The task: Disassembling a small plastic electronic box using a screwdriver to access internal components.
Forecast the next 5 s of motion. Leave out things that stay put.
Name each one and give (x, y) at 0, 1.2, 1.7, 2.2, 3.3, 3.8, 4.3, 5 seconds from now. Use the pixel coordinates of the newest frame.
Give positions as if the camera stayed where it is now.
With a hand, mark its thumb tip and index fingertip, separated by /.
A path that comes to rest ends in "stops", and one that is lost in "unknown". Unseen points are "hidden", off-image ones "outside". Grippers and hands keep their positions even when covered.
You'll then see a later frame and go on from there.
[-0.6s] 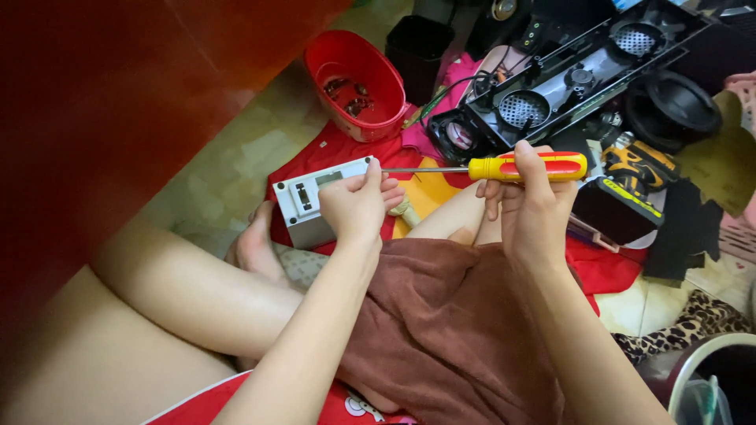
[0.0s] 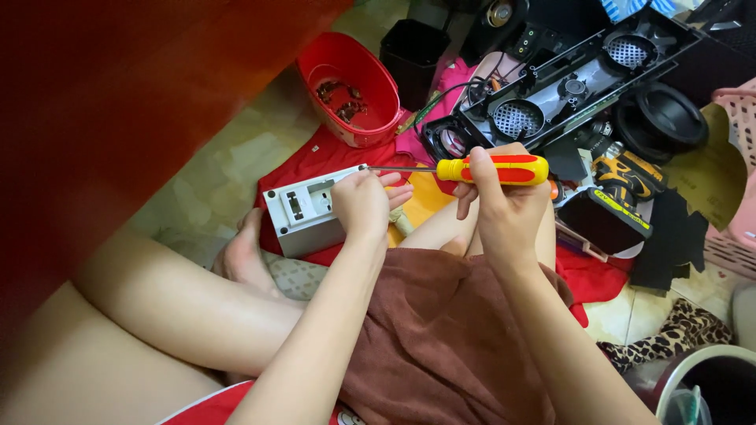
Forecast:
yellow and red screwdriver: (461, 170) (412, 135) (389, 136) (377, 136) (368, 136) (377, 137) (379, 137) (369, 139)
left hand: (364, 172)/(373, 169) (372, 185)/(392, 182) (374, 208)/(393, 207) (367, 207)/(389, 216) (395, 148)/(373, 134) (391, 147)/(375, 136) (393, 148)/(377, 137) (377, 150)/(372, 137)
right hand: (480, 152)/(471, 153) (413, 111)/(420, 109) (375, 116)/(389, 120) (362, 132)/(373, 126) (353, 116)/(383, 95) (369, 117)/(399, 100) (381, 119)/(406, 102) (368, 133)/(376, 103)

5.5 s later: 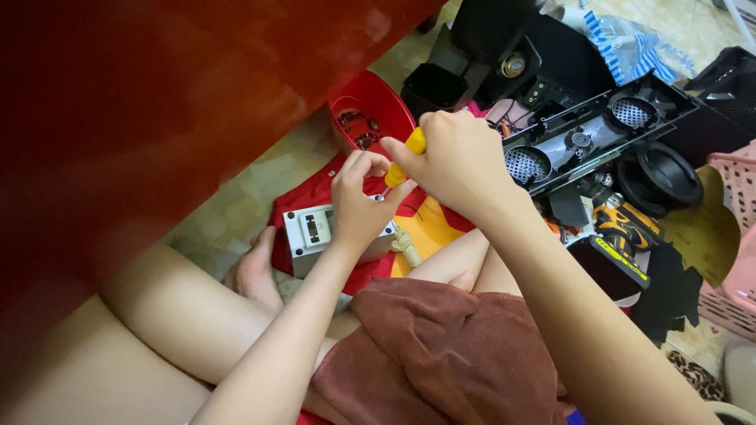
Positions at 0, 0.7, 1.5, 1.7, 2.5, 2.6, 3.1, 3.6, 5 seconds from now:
yellow and red screwdriver: (399, 170) (395, 170) (395, 167) (401, 164) (389, 169) (394, 167) (395, 169) (385, 166) (388, 156)
right hand: (393, 145)/(421, 141) (387, 141)/(424, 140) (394, 134)/(423, 140) (400, 156)/(406, 138) (389, 159)/(411, 137) (386, 142)/(422, 142) (397, 150)/(416, 139) (384, 153)/(405, 136) (386, 164)/(422, 132)

